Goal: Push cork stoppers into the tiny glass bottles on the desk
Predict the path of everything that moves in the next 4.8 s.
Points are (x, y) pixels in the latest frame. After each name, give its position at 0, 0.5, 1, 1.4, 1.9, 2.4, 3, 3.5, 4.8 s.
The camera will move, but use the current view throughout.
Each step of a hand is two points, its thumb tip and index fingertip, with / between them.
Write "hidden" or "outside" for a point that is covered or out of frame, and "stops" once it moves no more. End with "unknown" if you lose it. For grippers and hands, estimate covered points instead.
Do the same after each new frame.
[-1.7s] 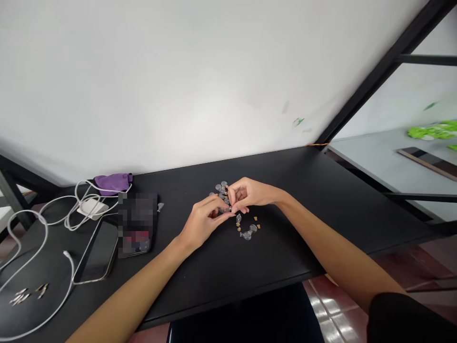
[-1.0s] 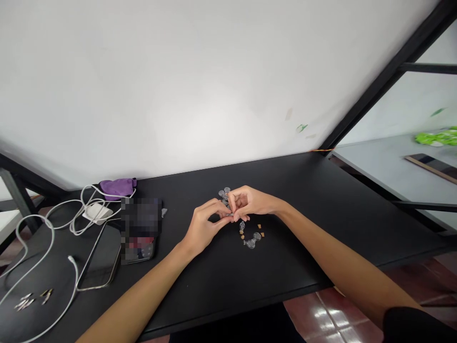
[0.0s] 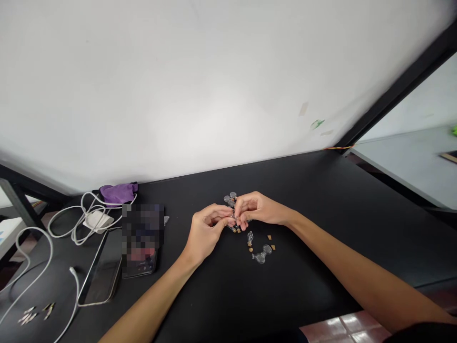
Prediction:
tiny clear glass bottle: (259, 258) (259, 258) (259, 258) (259, 258) (262, 257) (261, 257) (246, 229) (238, 219) (241, 223)
small cork stopper: (269, 237) (269, 237) (270, 237) (270, 237) (268, 234) (266, 233) (262, 230) (241, 214) (245, 226)
left hand: (236, 217)/(234, 213) (235, 218)/(231, 214) (234, 221)/(235, 215) (251, 254)/(262, 249) (268, 270)/(271, 261) (268, 274)/(268, 264) (248, 240)/(250, 235) (241, 226)/(238, 220) (241, 228)/(243, 227)
right hand: (238, 221)/(237, 217) (243, 209)/(236, 204) (276, 239)/(266, 233) (273, 243)/(269, 238) (273, 241)/(266, 234) (270, 239)/(265, 234) (265, 237)/(262, 230) (244, 219)/(244, 213) (248, 231)/(248, 223)

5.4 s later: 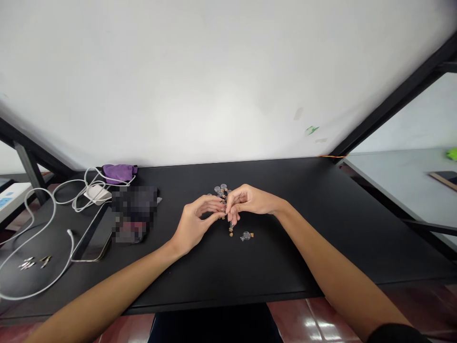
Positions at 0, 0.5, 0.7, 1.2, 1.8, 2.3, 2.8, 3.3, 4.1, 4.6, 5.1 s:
left hand: (226, 214)/(222, 202) (226, 213)/(226, 208) (225, 214)/(226, 211) (226, 213)/(224, 205) (225, 234)/(239, 236) (228, 236)/(240, 236) (228, 240)/(239, 242) (229, 238)/(238, 240) (229, 239)/(240, 241) (230, 235)/(242, 233) (225, 232)/(242, 234)
right hand: (230, 213)/(228, 215) (235, 209)/(235, 210) (233, 212)/(233, 213) (232, 210)/(232, 210) (228, 213)/(229, 214) (232, 210)/(234, 208) (242, 221)/(248, 221) (239, 224)/(245, 224) (238, 224)/(244, 224) (251, 239)/(245, 230) (252, 243)/(250, 232)

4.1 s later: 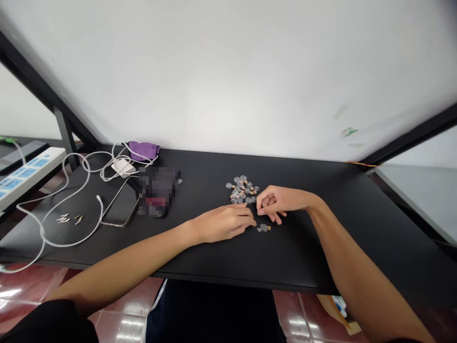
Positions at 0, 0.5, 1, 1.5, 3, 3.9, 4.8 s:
left hand: (248, 227)/(258, 230) (250, 223)/(262, 223) (245, 219)/(261, 224) (250, 226)/(254, 227) (241, 203)/(249, 204) (250, 211)/(255, 209) (248, 210)/(251, 209)
right hand: (258, 214)/(262, 216) (272, 230)/(264, 221) (272, 233)/(268, 224) (274, 232)/(270, 224) (262, 203)/(261, 200) (257, 212)/(253, 207) (261, 211)/(260, 205)

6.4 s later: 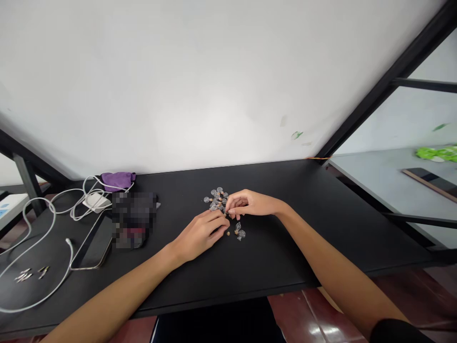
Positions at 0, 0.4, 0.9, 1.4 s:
right hand: (230, 214)/(227, 213) (233, 226)/(231, 222) (232, 224)/(230, 222) (228, 220)/(231, 221)

